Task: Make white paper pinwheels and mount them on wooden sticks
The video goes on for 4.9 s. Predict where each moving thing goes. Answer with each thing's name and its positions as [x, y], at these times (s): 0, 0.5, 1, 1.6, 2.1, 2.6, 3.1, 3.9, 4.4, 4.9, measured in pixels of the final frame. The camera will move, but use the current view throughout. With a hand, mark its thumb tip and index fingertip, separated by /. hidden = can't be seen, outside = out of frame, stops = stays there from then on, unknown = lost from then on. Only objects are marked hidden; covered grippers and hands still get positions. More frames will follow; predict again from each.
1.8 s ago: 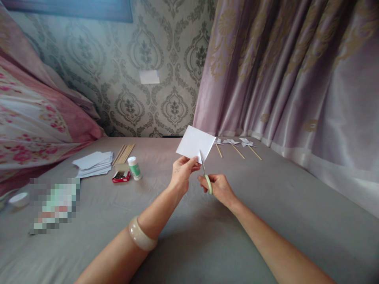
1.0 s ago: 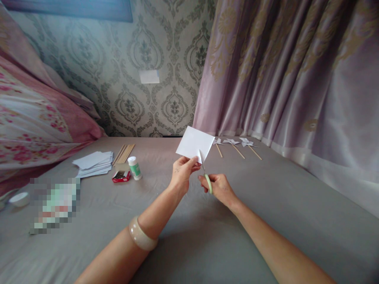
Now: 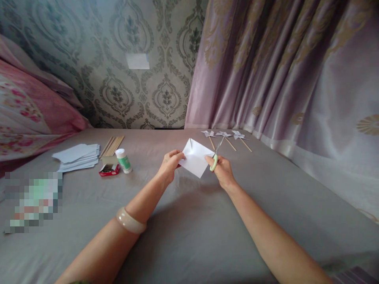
white square paper sheet: [196, 157] [201, 151] [196, 143] [185, 132] [185, 132] [184, 132] [184, 132] [183, 133] [184, 132] [188, 133]
green-handled scissors: [216, 154] [220, 153] [220, 152] [197, 169] stops
left hand: [185, 158]/[185, 156] [194, 154]/[190, 156] [196, 157]/[190, 161] [190, 147]/[184, 153] [190, 147]/[185, 153] [190, 147]/[185, 153] [190, 147]/[186, 153] [190, 148]/[185, 154] [189, 148]/[185, 153] [193, 150]/[189, 155]
right hand: [204, 156]/[211, 164] [209, 156]/[214, 161] [209, 153]/[210, 161] [190, 170]/[193, 182] [188, 171]/[193, 181] stops

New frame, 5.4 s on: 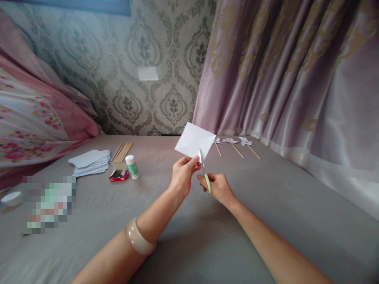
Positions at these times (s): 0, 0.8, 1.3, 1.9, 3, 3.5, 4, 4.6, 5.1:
white square paper sheet: [195, 140] [194, 141] [181, 140] [192, 148] [198, 153] [199, 167] [196, 173] [198, 179] [199, 177]
green-handled scissors: [205, 174] [204, 174] [211, 183] [238, 181] [246, 181] stops
left hand: [201, 157]/[197, 163] [200, 157]/[196, 163] [184, 154]/[180, 155] [187, 161]/[184, 161] [191, 164]/[188, 164] [191, 175]/[189, 175] [188, 178]/[185, 177] [186, 183]/[189, 181] [194, 189]/[197, 185]
right hand: [197, 177]/[204, 188] [197, 177]/[204, 188] [206, 192]/[218, 197] [238, 185]/[246, 191] [242, 171]/[244, 173] [210, 170]/[212, 178] [205, 179]/[205, 179] [209, 183]/[207, 180] [210, 180]/[207, 181]

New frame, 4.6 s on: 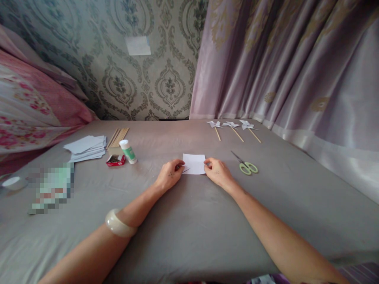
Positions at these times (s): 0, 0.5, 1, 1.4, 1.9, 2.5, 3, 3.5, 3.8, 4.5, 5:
green and white glue stick: [128, 151] [128, 151] [128, 151] [128, 151] [128, 151] [127, 151] [158, 149] [185, 159] [186, 159] [208, 148] [212, 145]
left hand: [183, 167]/[185, 165] [190, 173]/[194, 169] [192, 175]/[195, 172] [159, 149]/[161, 151] [132, 153]/[123, 146] [134, 152]/[130, 152] [166, 152]/[163, 152] [190, 165]/[183, 155] [193, 165]/[183, 157] [194, 172]/[195, 171] [195, 175]/[195, 174]
right hand: [206, 167]/[204, 164] [207, 164]/[204, 164] [199, 167]/[194, 167] [198, 170]/[192, 169] [198, 170]/[192, 169] [198, 170]/[194, 171] [202, 162]/[196, 162] [188, 169]/[189, 159] [186, 171]/[187, 164] [209, 151]/[209, 152] [213, 143]/[217, 142]

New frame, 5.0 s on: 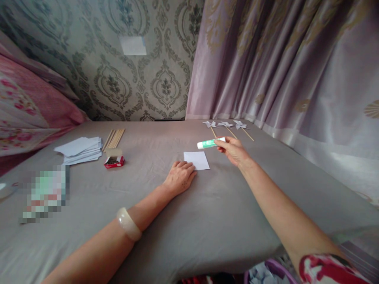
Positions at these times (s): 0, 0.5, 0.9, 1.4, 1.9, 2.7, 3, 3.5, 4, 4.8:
green and white glue stick: [211, 144] [199, 150] [196, 150] [197, 151] [195, 150] [195, 150] [195, 150] [197, 150] stops
right hand: [212, 142]/[215, 141] [197, 146]/[198, 142] [193, 150]/[194, 144] [192, 157]/[195, 155] [192, 155]/[194, 154] [193, 155]/[196, 155] [192, 154]/[195, 154] [194, 154]/[197, 154] stops

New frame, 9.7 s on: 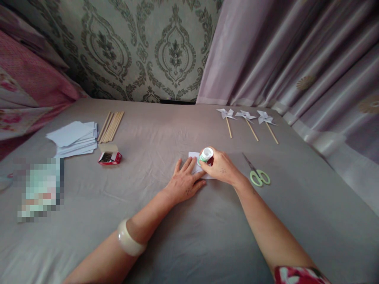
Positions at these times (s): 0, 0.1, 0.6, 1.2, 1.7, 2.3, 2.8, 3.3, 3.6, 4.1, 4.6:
green and white glue stick: [205, 156] [205, 157] [207, 157] [208, 156] [207, 156] [206, 155] [219, 149] [218, 151] [215, 152] [207, 154] [207, 156]
left hand: [205, 183]/[207, 171] [205, 182]/[207, 171] [205, 182]/[207, 171] [205, 183]/[208, 171] [205, 182]/[208, 171] [205, 182]/[207, 171] [204, 182]/[208, 173] [202, 179]/[198, 180] [206, 185]/[199, 180] [210, 189]/[203, 176] [210, 189]/[203, 171]
right hand: [202, 161]/[202, 157] [203, 163]/[202, 157] [204, 163]/[202, 157] [205, 162]/[203, 157] [204, 162]/[203, 157] [202, 161]/[202, 156] [212, 151]/[214, 150] [213, 152]/[218, 151] [210, 152]/[215, 151] [201, 156]/[204, 154] [203, 160]/[204, 160]

